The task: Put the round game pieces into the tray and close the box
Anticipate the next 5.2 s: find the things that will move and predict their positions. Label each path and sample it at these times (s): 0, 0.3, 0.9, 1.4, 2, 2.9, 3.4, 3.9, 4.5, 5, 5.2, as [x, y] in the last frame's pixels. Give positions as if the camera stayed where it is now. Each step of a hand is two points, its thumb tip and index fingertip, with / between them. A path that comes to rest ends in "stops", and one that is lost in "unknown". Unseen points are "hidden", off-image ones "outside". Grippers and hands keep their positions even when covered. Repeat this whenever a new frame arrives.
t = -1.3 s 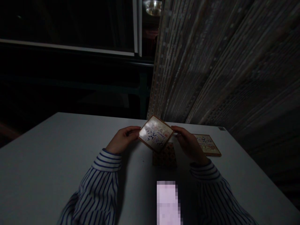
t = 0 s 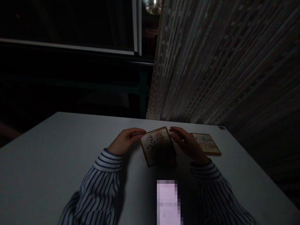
square box lid with calligraphy: [158, 146] [158, 149] [155, 145] [156, 144] [159, 137] [158, 134] [157, 140] [159, 148] [161, 148] [163, 140] [162, 139]
left hand: [144, 136]/[146, 133] [146, 137]/[149, 134] [145, 131]/[147, 127] [145, 131]/[147, 127] [146, 136]/[145, 127] [145, 135]/[146, 129] [144, 133]/[147, 129] [149, 137]/[152, 134] [151, 134]/[152, 132] [152, 138]/[151, 125] [152, 138]/[151, 126]
right hand: [173, 136]/[170, 129] [171, 138]/[168, 130] [171, 139]/[167, 132] [171, 139]/[168, 132] [174, 134]/[173, 129] [174, 134]/[174, 131] [173, 141]/[171, 134] [174, 140]/[170, 129] [174, 139]/[171, 129] [177, 135]/[176, 126] [177, 135]/[176, 125]

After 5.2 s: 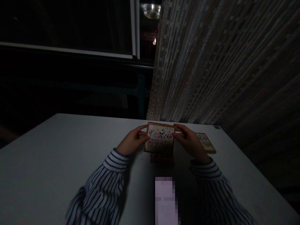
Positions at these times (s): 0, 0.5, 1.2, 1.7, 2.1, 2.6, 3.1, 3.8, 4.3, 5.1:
square box lid with calligraphy: [160, 138] [160, 137] [166, 140] [167, 141] [164, 143] [164, 144] [164, 144] [162, 137] [163, 139] [163, 145]
left hand: [150, 137]/[149, 126] [150, 135]/[148, 125] [157, 138]/[155, 128] [159, 153]/[154, 133] [156, 158]/[154, 144] [155, 159]/[154, 144] [154, 158]/[153, 144] [152, 143]/[150, 135] [152, 141]/[151, 136] [152, 148]/[152, 142]
right hand: [174, 134]/[173, 125] [175, 145]/[175, 132] [178, 157]/[178, 143] [180, 157]/[179, 145] [177, 159]/[176, 147] [177, 159]/[175, 148] [176, 159]/[175, 148] [175, 147]/[173, 137] [175, 143]/[174, 135] [176, 151]/[174, 143]

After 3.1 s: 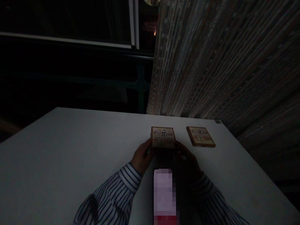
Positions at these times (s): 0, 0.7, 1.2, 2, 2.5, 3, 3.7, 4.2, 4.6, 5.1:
square box lid with calligraphy: [163, 137] [162, 130] [163, 132] [163, 138] [163, 140] [162, 141] [162, 142] stops
left hand: [154, 151]/[153, 138] [151, 137]/[150, 129] [151, 134]/[151, 129] [152, 141]/[152, 135] [152, 144]/[151, 137] [152, 148]/[152, 140] [152, 153]/[153, 145] [152, 156]/[154, 147] stops
right hand: [176, 152]/[174, 141] [174, 140]/[172, 130] [175, 137]/[174, 129] [175, 144]/[173, 136] [175, 148]/[173, 139] [175, 151]/[173, 142] [174, 155]/[171, 146] [174, 157]/[170, 148] [174, 158]/[169, 149] [172, 161]/[170, 149]

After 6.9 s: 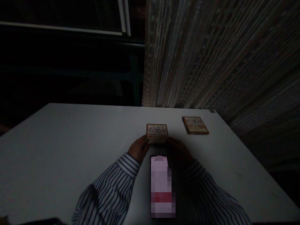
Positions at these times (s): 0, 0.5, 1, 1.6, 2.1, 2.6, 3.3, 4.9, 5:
left hand: [149, 146]/[150, 139] [150, 145]/[151, 139] [157, 138]/[154, 128] [156, 137]/[155, 129] [153, 134]/[153, 126] [153, 133]/[150, 128] [148, 131]/[147, 131] [151, 132]/[148, 128] [151, 132]/[149, 128]
right hand: [170, 147]/[165, 139] [169, 145]/[164, 138] [169, 145]/[165, 139] [162, 133]/[160, 126] [162, 135]/[160, 127] [164, 136]/[163, 131] [165, 136]/[163, 131] [169, 131]/[167, 128] unknown

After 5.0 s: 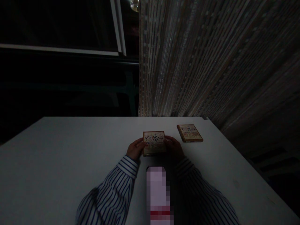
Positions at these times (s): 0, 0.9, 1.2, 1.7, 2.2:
square box lid with calligraphy: [154, 143] [154, 141] [153, 140] [156, 141] [162, 143]
left hand: [147, 143]/[145, 138] [148, 142]/[147, 142] [146, 141]/[146, 141] [147, 139]/[150, 140] [152, 141]/[152, 141]

